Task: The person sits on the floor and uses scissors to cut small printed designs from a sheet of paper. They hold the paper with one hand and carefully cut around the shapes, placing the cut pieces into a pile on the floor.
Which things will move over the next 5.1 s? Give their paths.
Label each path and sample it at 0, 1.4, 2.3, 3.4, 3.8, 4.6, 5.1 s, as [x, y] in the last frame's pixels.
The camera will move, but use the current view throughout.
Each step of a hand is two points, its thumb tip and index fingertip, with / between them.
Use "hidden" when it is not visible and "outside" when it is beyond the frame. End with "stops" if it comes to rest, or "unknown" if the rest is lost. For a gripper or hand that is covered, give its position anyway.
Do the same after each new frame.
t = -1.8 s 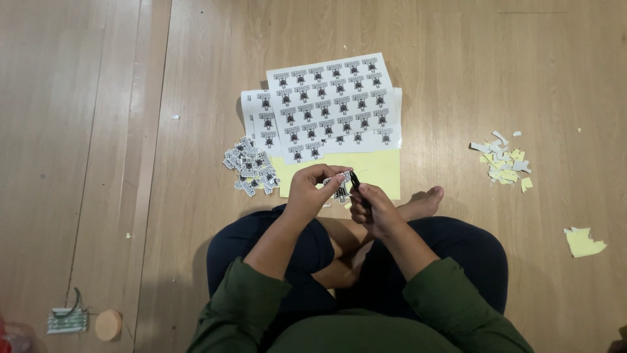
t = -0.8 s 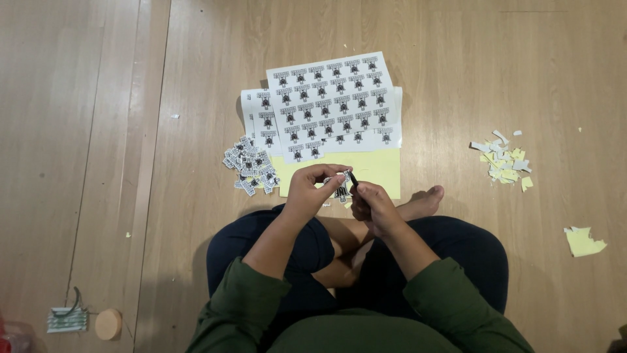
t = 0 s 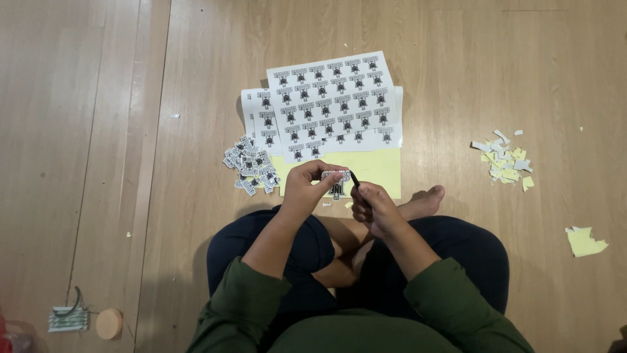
black thread-snip scissors: [356, 182] [359, 179] [348, 185] [348, 186] [348, 185] [363, 172] [360, 169]
trimmed T-shaped printed sticker: [336, 183] [338, 180] [323, 173] [324, 173] [324, 173] [328, 169] [338, 178]
left hand: [345, 176]/[337, 180] [344, 171]/[336, 173] [331, 165]/[327, 170] [333, 166]/[332, 170] [334, 165]/[333, 170] [340, 168]/[333, 168] [346, 170]/[347, 174]
right hand: [359, 185]/[360, 200] [362, 181]/[363, 197] [352, 188]/[353, 203] [351, 188]/[356, 203] [352, 187]/[355, 203] [366, 172]/[355, 181] [353, 176]/[351, 176]

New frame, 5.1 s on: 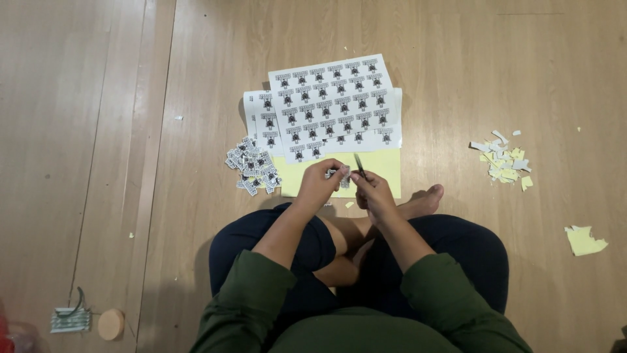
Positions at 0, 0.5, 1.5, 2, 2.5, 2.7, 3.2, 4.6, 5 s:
black thread-snip scissors: [361, 169] [358, 174] [376, 161] [382, 159] [387, 156] [395, 157] [388, 159] [346, 174] [347, 174]
trimmed T-shaped printed sticker: [339, 176] [335, 169] [344, 175] [341, 175] [346, 174] [352, 168] [350, 167] [328, 163] [328, 164]
left hand: [346, 168]/[348, 173] [340, 159]/[338, 169] [355, 174]/[344, 169] [353, 172]/[341, 166] [354, 178]/[341, 166] [357, 180]/[346, 160] [351, 176]/[348, 174] [338, 173]/[330, 171] [340, 173]/[332, 172]
right hand: [353, 175]/[352, 175] [346, 181]/[348, 181] [362, 166]/[355, 159] [368, 158]/[364, 166] [360, 166]/[367, 154] [368, 162]/[378, 153] [366, 162]/[374, 155] [350, 175]/[345, 183] [350, 174]/[345, 182]

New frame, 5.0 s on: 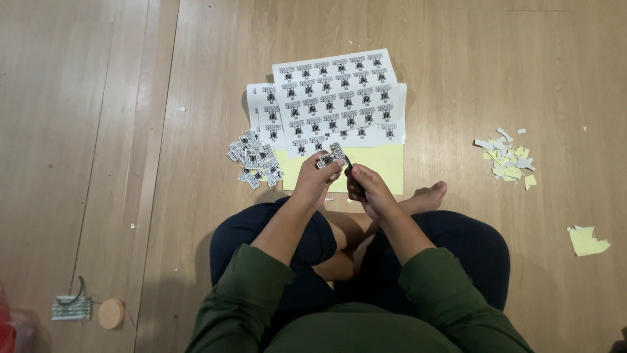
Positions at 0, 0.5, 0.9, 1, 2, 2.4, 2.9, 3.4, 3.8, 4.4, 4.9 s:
black thread-snip scissors: [350, 168] [352, 167] [359, 164] [367, 162] [385, 162] [386, 162] [387, 163] [386, 158] [397, 138] [443, 92] [392, 125]
trimmed T-shaped printed sticker: [331, 157] [331, 157] [331, 156] [331, 156] [280, 151] [268, 161] [268, 161] hidden hidden hidden hidden
left hand: [343, 166]/[335, 165] [342, 164]/[334, 163] [342, 165]/[334, 164] [340, 160]/[334, 161] [273, 157]/[270, 158] [272, 172]/[263, 178] [265, 170]/[263, 174] [258, 172]/[256, 176] [252, 155]/[253, 160] [311, 111]/[300, 138] [341, 136]/[337, 139]
right hand: [352, 168]/[347, 176] [354, 166]/[350, 177] [364, 159]/[351, 168] [372, 157]/[354, 159] [375, 162]/[373, 159] [379, 164]/[375, 161] [379, 163]/[377, 162] [378, 159]/[375, 157] [390, 141]/[385, 139] [432, 96]/[429, 93] [383, 130]/[386, 124]

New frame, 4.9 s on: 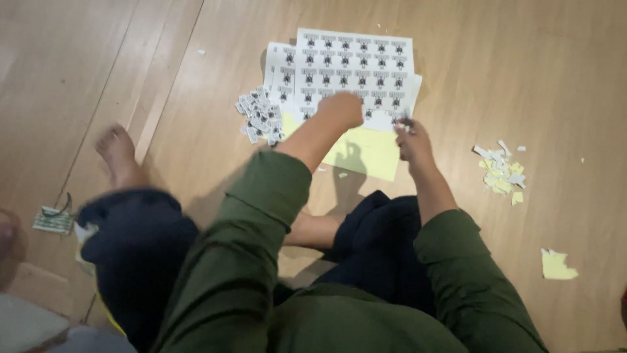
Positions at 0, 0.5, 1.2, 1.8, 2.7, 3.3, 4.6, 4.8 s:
black thread-snip scissors: [406, 124] [370, 153] [363, 157] [375, 159] [390, 157] [395, 158] [381, 175] [383, 185]
squarish white printed sticker piece: hidden hidden hidden [358, 152] [374, 170] [368, 153] stops
left hand: [353, 118]/[349, 121] [337, 138]/[332, 142] [326, 157]/[320, 162] [347, 156]/[349, 138] [369, 164]/[366, 165] [366, 163]/[362, 165] [369, 157]/[367, 151] [370, 159]/[367, 153]
right hand: [396, 125]/[400, 120] [362, 160]/[371, 148] [364, 165]/[368, 154] [370, 159]/[369, 157] [381, 163]/[381, 164] [379, 162]/[383, 164] [385, 180]/[376, 176] [387, 181]/[373, 185]

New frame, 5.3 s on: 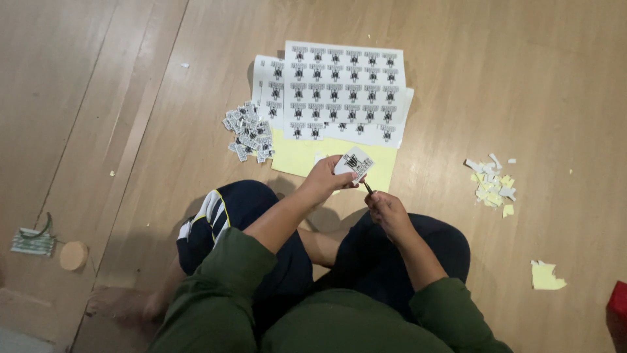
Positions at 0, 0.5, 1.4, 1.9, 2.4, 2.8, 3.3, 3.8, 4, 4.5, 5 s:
squarish white printed sticker piece: [354, 164] [354, 166] [349, 165] [348, 167] [345, 166] [345, 166] [346, 165] [344, 164] [344, 165] [350, 172] [349, 175]
left hand: [359, 176]/[357, 167] [360, 177]/[358, 167] [354, 176]/[352, 167] [351, 178]/[350, 168] [350, 177]/[348, 168] [350, 178]/[347, 168] [351, 176]/[348, 168] [349, 175]/[347, 167] [350, 176]/[347, 168] [357, 182]/[356, 177] [353, 176]/[344, 171]
right hand: [374, 192]/[370, 207] [368, 192]/[368, 209] [363, 190]/[363, 208] [362, 191]/[363, 208] [360, 191]/[363, 208] [360, 191]/[363, 208] [362, 190]/[361, 205] [361, 188]/[361, 205] [361, 189]/[362, 206] [369, 189]/[366, 207] [370, 186]/[366, 205]

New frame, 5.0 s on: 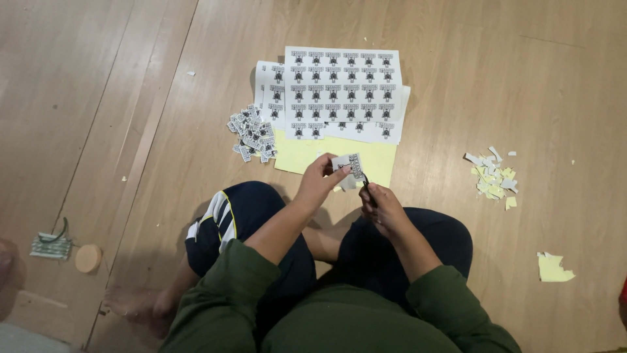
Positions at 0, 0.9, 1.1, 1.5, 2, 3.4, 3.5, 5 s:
black thread-snip scissors: [367, 186] [363, 193] [363, 194] [362, 198] [362, 204] [382, 179] [382, 179] [375, 180]
squarish white printed sticker piece: [348, 170] [346, 186] stops
left hand: [352, 169]/[344, 166] [352, 182]/[347, 189] [352, 182]/[347, 188] [353, 180]/[348, 186] [351, 181]/[347, 186] [356, 184]/[346, 191] [358, 185]/[348, 191] [351, 186]/[343, 187]
right hand: [369, 180]/[366, 199] [365, 185]/[362, 204] [364, 186]/[362, 205] [362, 184]/[359, 207] [364, 186]/[363, 215] [366, 184]/[362, 183] [366, 185]/[363, 185] [356, 188]/[359, 189]

